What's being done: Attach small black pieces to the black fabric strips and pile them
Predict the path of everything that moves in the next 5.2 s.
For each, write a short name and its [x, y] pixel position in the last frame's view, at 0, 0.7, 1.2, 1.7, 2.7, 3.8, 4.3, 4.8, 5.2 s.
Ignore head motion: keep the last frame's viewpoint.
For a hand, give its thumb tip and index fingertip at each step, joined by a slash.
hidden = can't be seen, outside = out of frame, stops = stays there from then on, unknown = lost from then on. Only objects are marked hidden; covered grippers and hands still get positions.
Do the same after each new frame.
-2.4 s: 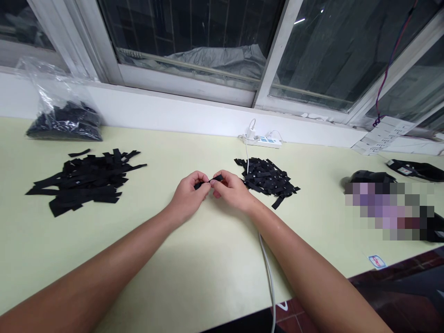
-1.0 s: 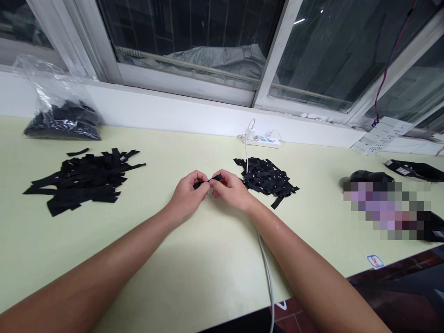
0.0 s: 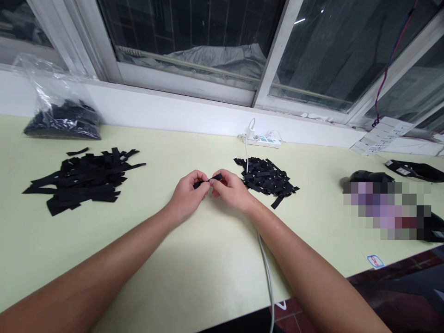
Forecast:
black fabric strip: [210, 179] [235, 164] [266, 164] [269, 166] hidden hidden hidden hidden hidden
left hand: [210, 185]/[207, 184] [209, 178]/[204, 172] [210, 181]/[208, 177] [211, 181]/[209, 178] [208, 181]/[199, 173] [108, 154]/[116, 150] [133, 164]/[133, 169] [136, 162]/[134, 168] [142, 165]/[139, 169]
right hand: [210, 182]/[212, 182] [238, 162]/[242, 164] [265, 165]/[266, 162] [270, 165]/[275, 160] [227, 169]/[235, 178] [235, 161]/[240, 183] [226, 167]/[237, 185] [224, 169]/[237, 185] [222, 171]/[237, 185]

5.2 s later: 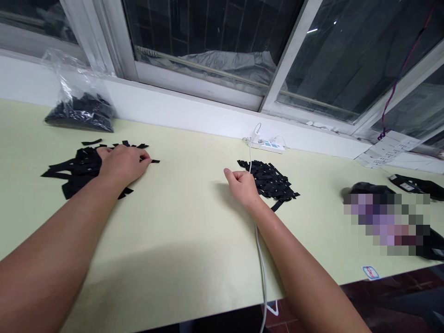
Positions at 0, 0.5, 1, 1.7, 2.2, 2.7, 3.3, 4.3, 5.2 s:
black fabric strip: [153, 161] [163, 150] [209, 178] [213, 184] [213, 180] [217, 178] [215, 180] [210, 185] [216, 180]
left hand: [150, 159]/[147, 163] [160, 149]/[164, 149] [212, 181]/[217, 182] [211, 185]/[218, 185] [207, 180]/[213, 182] [207, 179]/[215, 180] [208, 180]/[212, 180] [204, 182]/[206, 184] [210, 182]/[212, 180]
right hand: [226, 171]/[239, 185] [224, 172]/[234, 185] [213, 180]/[214, 179] [215, 181]/[214, 184] [213, 183]/[219, 187] [217, 180]/[226, 183] [214, 185]/[218, 188] [208, 190]/[207, 193] [216, 181]/[219, 184]

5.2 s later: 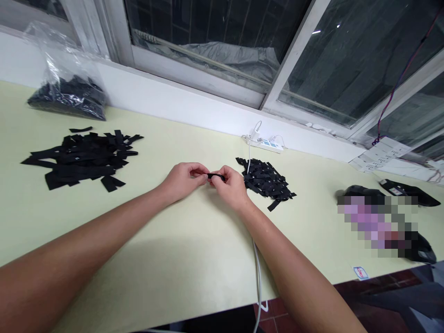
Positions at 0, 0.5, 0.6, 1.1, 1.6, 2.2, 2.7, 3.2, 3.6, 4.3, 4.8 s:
right hand: [213, 178]/[216, 180] [210, 178]/[216, 174] [208, 179]/[216, 169] [209, 178]/[212, 178] [217, 171]/[218, 174] [216, 172]/[216, 175] [213, 176]/[213, 179] [210, 181]/[209, 184] [217, 173]/[215, 176] [218, 170]/[219, 171] [218, 171]/[218, 173]

